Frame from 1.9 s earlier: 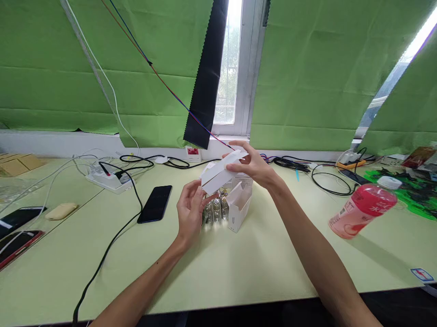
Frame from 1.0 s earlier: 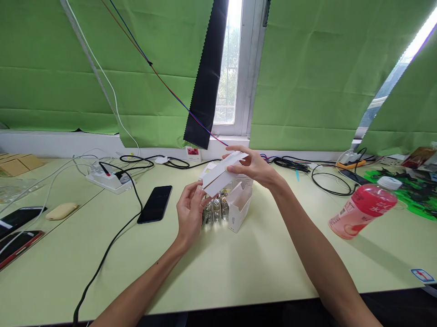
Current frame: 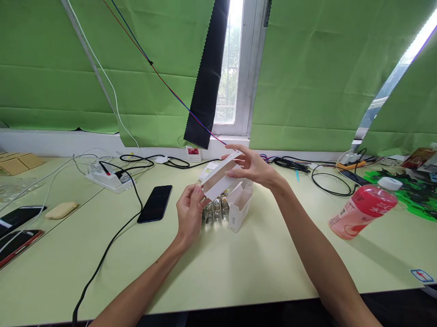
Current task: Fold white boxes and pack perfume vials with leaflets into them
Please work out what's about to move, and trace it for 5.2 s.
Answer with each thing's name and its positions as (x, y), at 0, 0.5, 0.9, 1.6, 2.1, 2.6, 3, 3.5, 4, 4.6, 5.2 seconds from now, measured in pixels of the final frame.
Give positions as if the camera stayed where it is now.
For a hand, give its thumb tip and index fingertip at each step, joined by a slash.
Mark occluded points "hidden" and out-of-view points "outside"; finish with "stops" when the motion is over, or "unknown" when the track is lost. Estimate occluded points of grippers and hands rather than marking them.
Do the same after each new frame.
plain white cardboard insert: (222, 175) (223, 176) (222, 175) (224, 175) (225, 175) (226, 175) (226, 175) (226, 175) (226, 174) (221, 170) (216, 168)
left hand: (200, 185)/(204, 188) (201, 184)/(204, 188) (201, 185)/(203, 187) (206, 187)/(206, 184) (209, 190)/(206, 185) (205, 186)/(207, 186) (207, 188)/(208, 186) (210, 190)/(209, 187) stops
right hand: (226, 176)/(224, 148) (228, 178)/(224, 147) (228, 181)/(224, 148) (228, 178)/(225, 148) (228, 176)/(225, 147) (227, 175)/(225, 146) (227, 175)/(225, 146) (225, 175)/(225, 144) (223, 174)/(226, 142) (223, 175)/(222, 153) (217, 170)/(219, 158)

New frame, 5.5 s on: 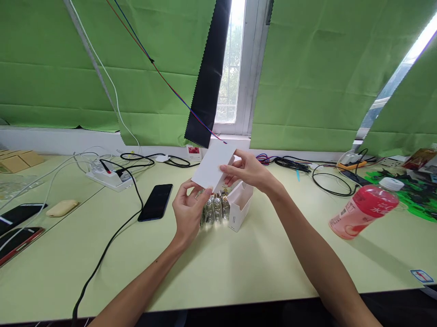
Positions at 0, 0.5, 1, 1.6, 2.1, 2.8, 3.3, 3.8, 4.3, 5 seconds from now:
plain white cardboard insert: (214, 166) (217, 164) (226, 158) (238, 151) (238, 151) (238, 157) (239, 158) (240, 163) (241, 166) (244, 172)
white box with printed text: (240, 208) (240, 208) (240, 208) (240, 208) (241, 209) (245, 211) (245, 211) (243, 215) (243, 219) (242, 221)
left hand: (211, 189)/(201, 186) (212, 190)/(203, 186) (213, 192)/(207, 187) (236, 212)/(240, 205) (234, 211)/(233, 211) (234, 207)/(238, 196) (242, 218)/(241, 197) (234, 207)/(232, 192) (234, 208)/(237, 193) (235, 209)/(237, 192)
right hand: (218, 168)/(219, 161) (219, 168)/(220, 159) (232, 161)/(232, 154) (243, 155)/(242, 146) (244, 156)/(242, 147) (246, 163)/(239, 151) (248, 165)/(240, 155) (250, 169)/(244, 162) (251, 172)/(245, 164) (256, 177)/(246, 169)

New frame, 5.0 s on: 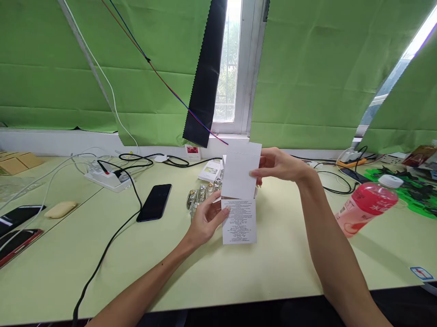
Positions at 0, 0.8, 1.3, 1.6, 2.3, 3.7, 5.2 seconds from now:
plain white cardboard insert: (241, 171) (244, 174) (244, 174) (243, 175) (243, 176) (239, 179) (246, 193)
left hand: (232, 209)/(234, 191) (230, 210)/(234, 191) (231, 210)/(234, 191) (231, 210)/(234, 190) (230, 209)/(232, 189) (229, 207)/(230, 189) (239, 216)/(235, 204)
right hand: (252, 177)/(243, 168) (255, 178)/(248, 172) (254, 178)/(247, 172) (254, 179)/(247, 173) (253, 180)/(244, 173) (250, 181)/(238, 171) (259, 199)/(252, 195)

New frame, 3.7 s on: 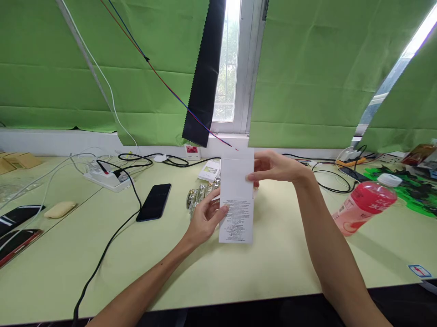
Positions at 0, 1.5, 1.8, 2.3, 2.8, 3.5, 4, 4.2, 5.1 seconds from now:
plain white cardboard insert: (238, 178) (245, 192) (244, 194) (245, 197) (242, 198) (244, 202) (245, 202) (245, 202) (243, 205)
white box with printed text: (237, 221) (242, 216) stops
left hand: (228, 206)/(229, 189) (238, 215)/(235, 203) (237, 216)/(233, 202) (239, 215)/(234, 203) (237, 215)/(232, 201) (237, 216)/(234, 193) (237, 215)/(236, 197) (237, 216)/(236, 197) (237, 215)/(236, 202)
right hand: (249, 180)/(237, 170) (258, 198)/(251, 195) (259, 193)/(261, 197) (257, 192)/(255, 195) (251, 192)/(254, 201) (252, 202)/(248, 196) (256, 188)/(249, 198) (262, 178)/(250, 199) (251, 200)/(248, 200)

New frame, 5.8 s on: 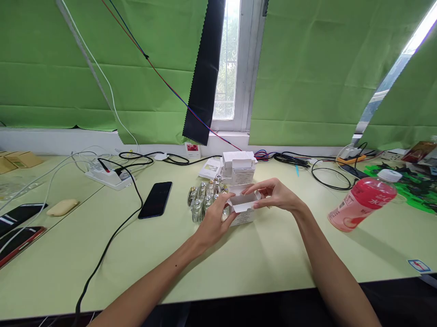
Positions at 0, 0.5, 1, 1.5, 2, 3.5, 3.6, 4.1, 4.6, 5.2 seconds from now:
white box with printed text: (242, 211) (243, 209) (245, 208) (248, 207) (256, 194) (250, 187) stops
left hand: (237, 211)/(237, 197) (238, 211)/(236, 195) (237, 211)/(238, 202) (239, 215)/(240, 205) (234, 209)/(234, 197) (236, 213)/(240, 214) (236, 213)/(240, 213) (236, 214)/(241, 215) (237, 214)/(242, 215) (199, 174)/(197, 175)
right hand: (252, 208)/(245, 196) (253, 197)/(249, 190) (253, 183)/(253, 180) (251, 192)/(251, 197) (262, 176)/(266, 184) (262, 169)/(258, 179) (262, 170)/(259, 180) (266, 167)/(258, 180) (271, 167)/(257, 180) (277, 172)/(262, 179)

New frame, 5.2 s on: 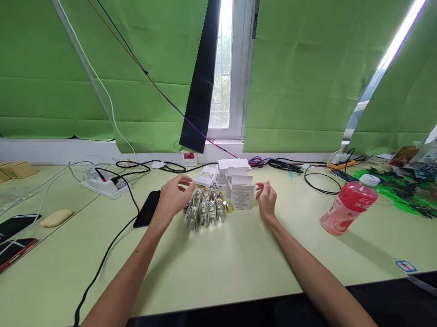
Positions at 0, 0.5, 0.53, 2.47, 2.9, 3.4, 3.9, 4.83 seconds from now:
small printed leaflet: (206, 175) (206, 175) (206, 175) hidden (199, 180) stops
left hand: (195, 183)/(193, 184) (212, 174)/(200, 176) (212, 174)/(200, 176) unknown
right hand: (268, 179)/(256, 185) (262, 180)/(253, 190) (262, 180)/(253, 190) (259, 181)/(252, 193) stops

